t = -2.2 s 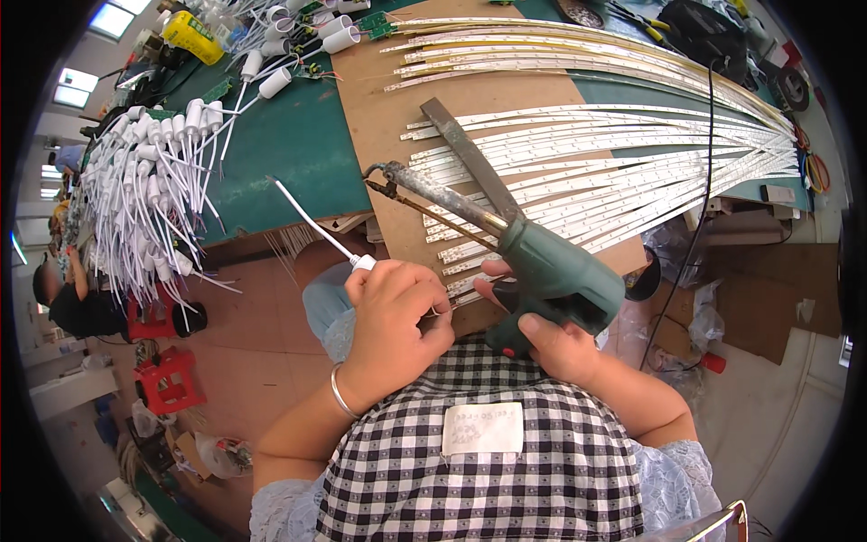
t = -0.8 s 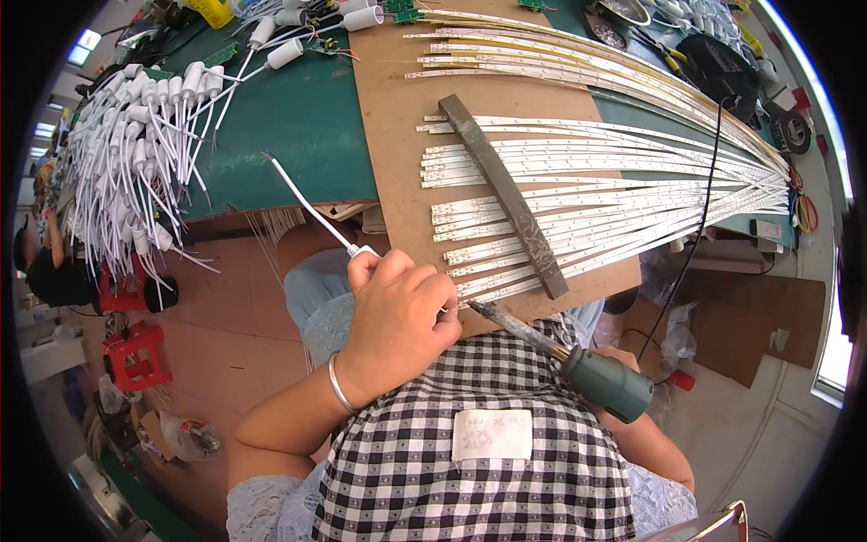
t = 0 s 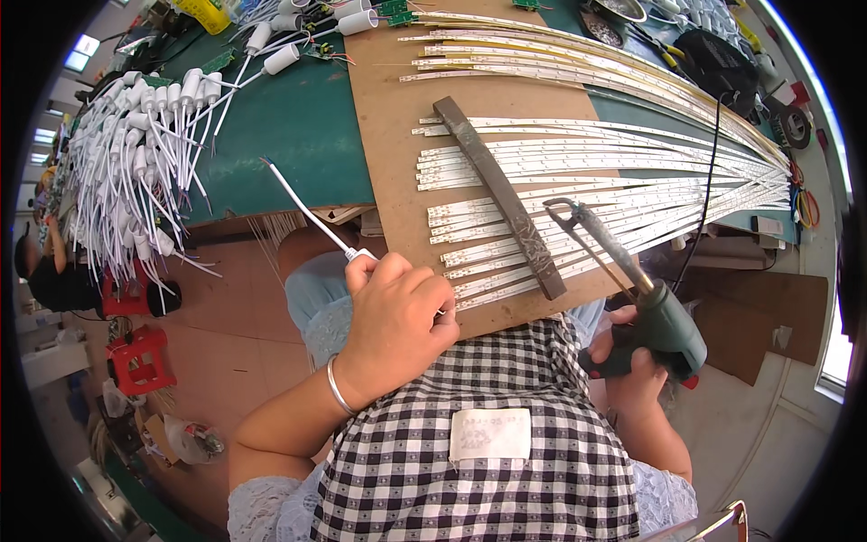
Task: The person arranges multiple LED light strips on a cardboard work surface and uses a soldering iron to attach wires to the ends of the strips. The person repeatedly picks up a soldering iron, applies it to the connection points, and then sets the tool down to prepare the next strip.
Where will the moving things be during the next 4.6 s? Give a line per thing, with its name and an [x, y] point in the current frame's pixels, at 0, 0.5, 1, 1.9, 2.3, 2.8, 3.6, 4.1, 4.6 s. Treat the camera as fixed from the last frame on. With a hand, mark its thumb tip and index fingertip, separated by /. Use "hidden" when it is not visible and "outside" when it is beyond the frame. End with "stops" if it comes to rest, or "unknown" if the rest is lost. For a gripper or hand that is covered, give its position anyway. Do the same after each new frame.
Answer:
green soldering gun: [656, 301] [647, 300] [646, 298] [696, 244] [678, 254] [661, 261] [605, 343] [591, 356] [585, 357]
white socket with cable and circuit board: [362, 256] [362, 258] [373, 276] [321, 310] stops
white socket with cable and circuit board: [280, 58] [280, 58] [280, 58] [280, 58] [278, 59] [289, 178] [332, 262] [340, 258] [342, 256]
left hand: [441, 311]/[437, 316] [442, 310]/[439, 314] [404, 296]/[381, 268] [332, 230]/[328, 221] [331, 61]/[337, 51] [369, 168]/[375, 155] [434, 294]/[431, 291] [426, 301]/[432, 299] [419, 310]/[426, 306]
right hand: [639, 354]/[614, 310] [628, 352]/[607, 306] [628, 350]/[612, 304] [679, 298]/[664, 257] [662, 308]/[652, 265] [647, 316]/[635, 270] [597, 385]/[583, 351] [583, 390]/[578, 368] [579, 397]/[575, 369]

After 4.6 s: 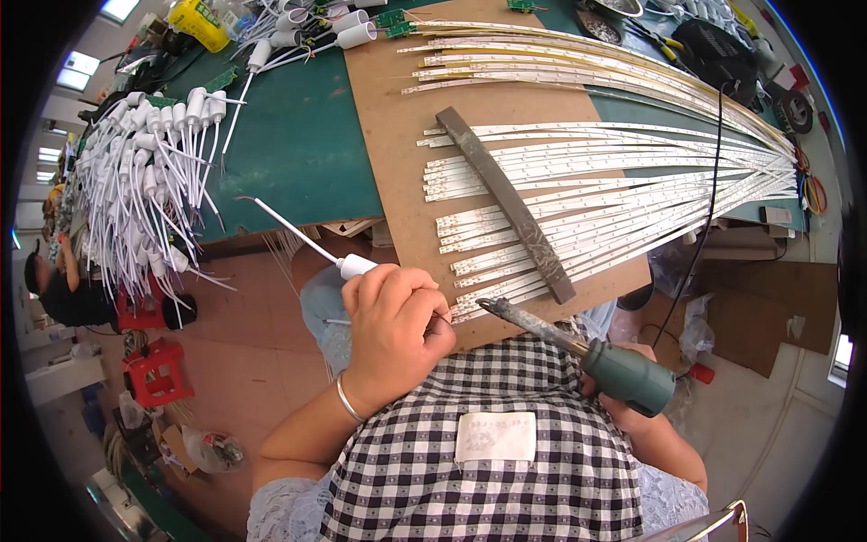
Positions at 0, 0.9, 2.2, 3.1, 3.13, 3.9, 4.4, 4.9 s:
green soldering gun: [597, 358] [573, 357] [546, 254] [618, 274] [628, 287] [577, 360] [616, 327] [545, 249]
right hand: [592, 397]/[588, 370] [576, 395]/[587, 357] [542, 329]/[534, 233] [597, 348]/[568, 279] [603, 356]/[577, 295] [576, 415]/[590, 347] [598, 378]/[585, 330] [541, 330]/[522, 248]

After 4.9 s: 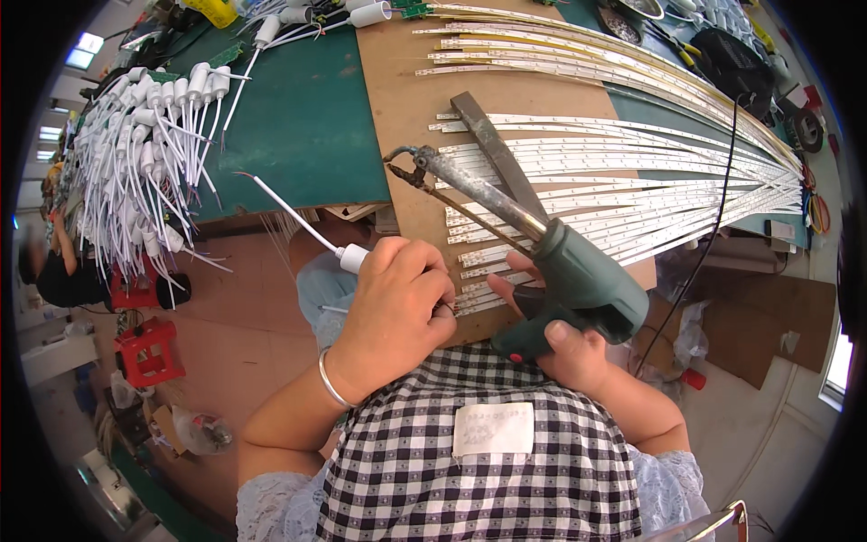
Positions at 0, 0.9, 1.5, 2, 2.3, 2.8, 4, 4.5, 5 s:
green soldering gun: [555, 245] [549, 243] [546, 240] [544, 241] hidden hidden [586, 353] [581, 349] [626, 334]

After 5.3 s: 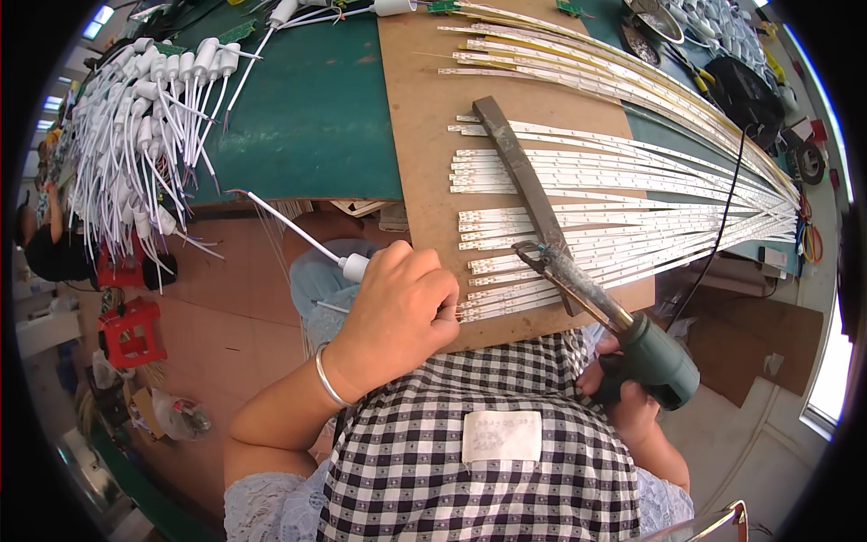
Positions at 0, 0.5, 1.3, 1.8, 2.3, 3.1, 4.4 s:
green soldering gun: [638, 333] [640, 324] [687, 221] [689, 218] [688, 229] [686, 239] [604, 353]
white socket with cable and circuit board: [355, 268] [356, 268] [367, 276] [390, 281] [390, 281] [390, 281] hidden
white socket with cable and circuit board: [394, 5] [394, 5] [394, 5] [394, 5] outside [334, 64] [359, 221]
left hand: [441, 308]/[439, 308] [439, 309]/[440, 306] [375, 276]/[366, 255] [311, 211]/[303, 191] [413, 14]/outside [393, 124]/[400, 111] [445, 290]/[446, 287]
right hand: [629, 391]/[601, 339] [630, 382]/[607, 328] [684, 277]/[660, 242] [688, 262]/[666, 235] [684, 274]/[664, 247] [685, 291]/[660, 253] [590, 389]/[589, 353]

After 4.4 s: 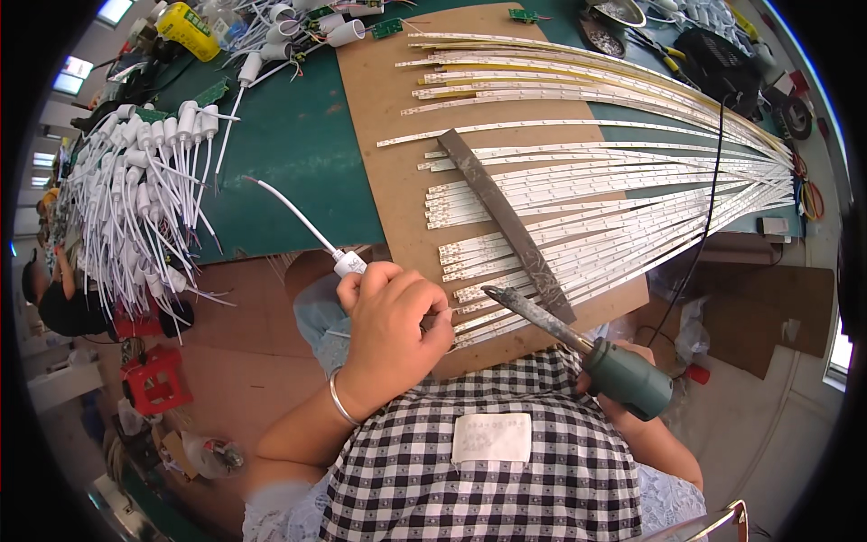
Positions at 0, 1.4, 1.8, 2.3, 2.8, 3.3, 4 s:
green soldering gun: [601, 356] [580, 374] [573, 372] [572, 371] [575, 373] [582, 374] [574, 367]
right hand: [591, 393]/[587, 359] [580, 425]/[588, 365] [577, 420]/[583, 361] [575, 410]/[580, 364] [572, 408]/[580, 367] [571, 406]/[584, 364] [571, 415]/[582, 356]

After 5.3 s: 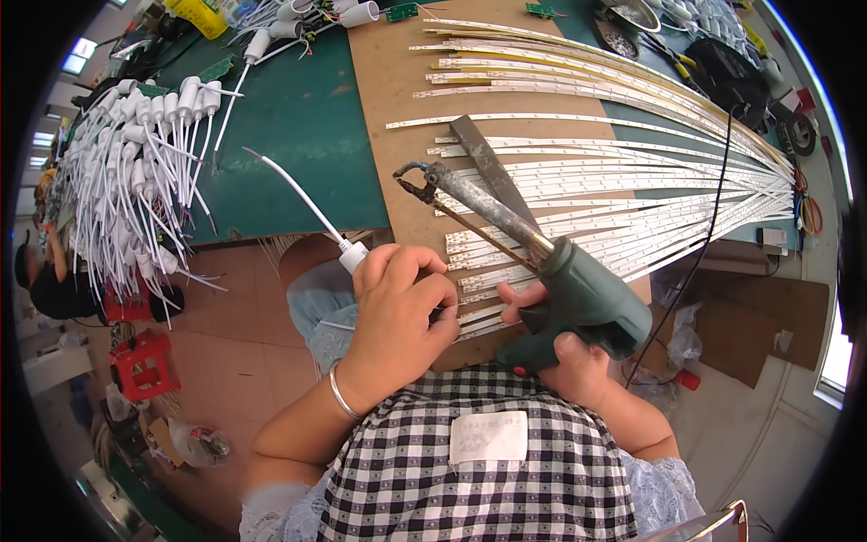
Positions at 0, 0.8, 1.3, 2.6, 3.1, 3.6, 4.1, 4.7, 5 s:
green soldering gun: [564, 266] [582, 369] [572, 364] [567, 245] [555, 241] [546, 252] [536, 267] [538, 262] [598, 293]
white socket with cable and circuit board: [354, 257] [356, 259] [357, 258] [355, 256] [359, 265] [355, 273] [353, 292] stops
left hand: [443, 314]/[443, 308] [443, 311]/[444, 308] [442, 310]/[443, 308] [450, 318]/[450, 304] [442, 321]/[439, 301] [439, 317]/[441, 308] [429, 329]/[437, 322] [430, 319]/[438, 313] [432, 318]/[438, 311]
right hand: [565, 344]/[520, 286] [568, 414]/[588, 365] [567, 406]/[587, 363] [551, 327]/[538, 257] [537, 325]/[528, 245] [535, 332]/[522, 254] [531, 347]/[519, 261] [531, 338]/[512, 272] [566, 368]/[550, 305]

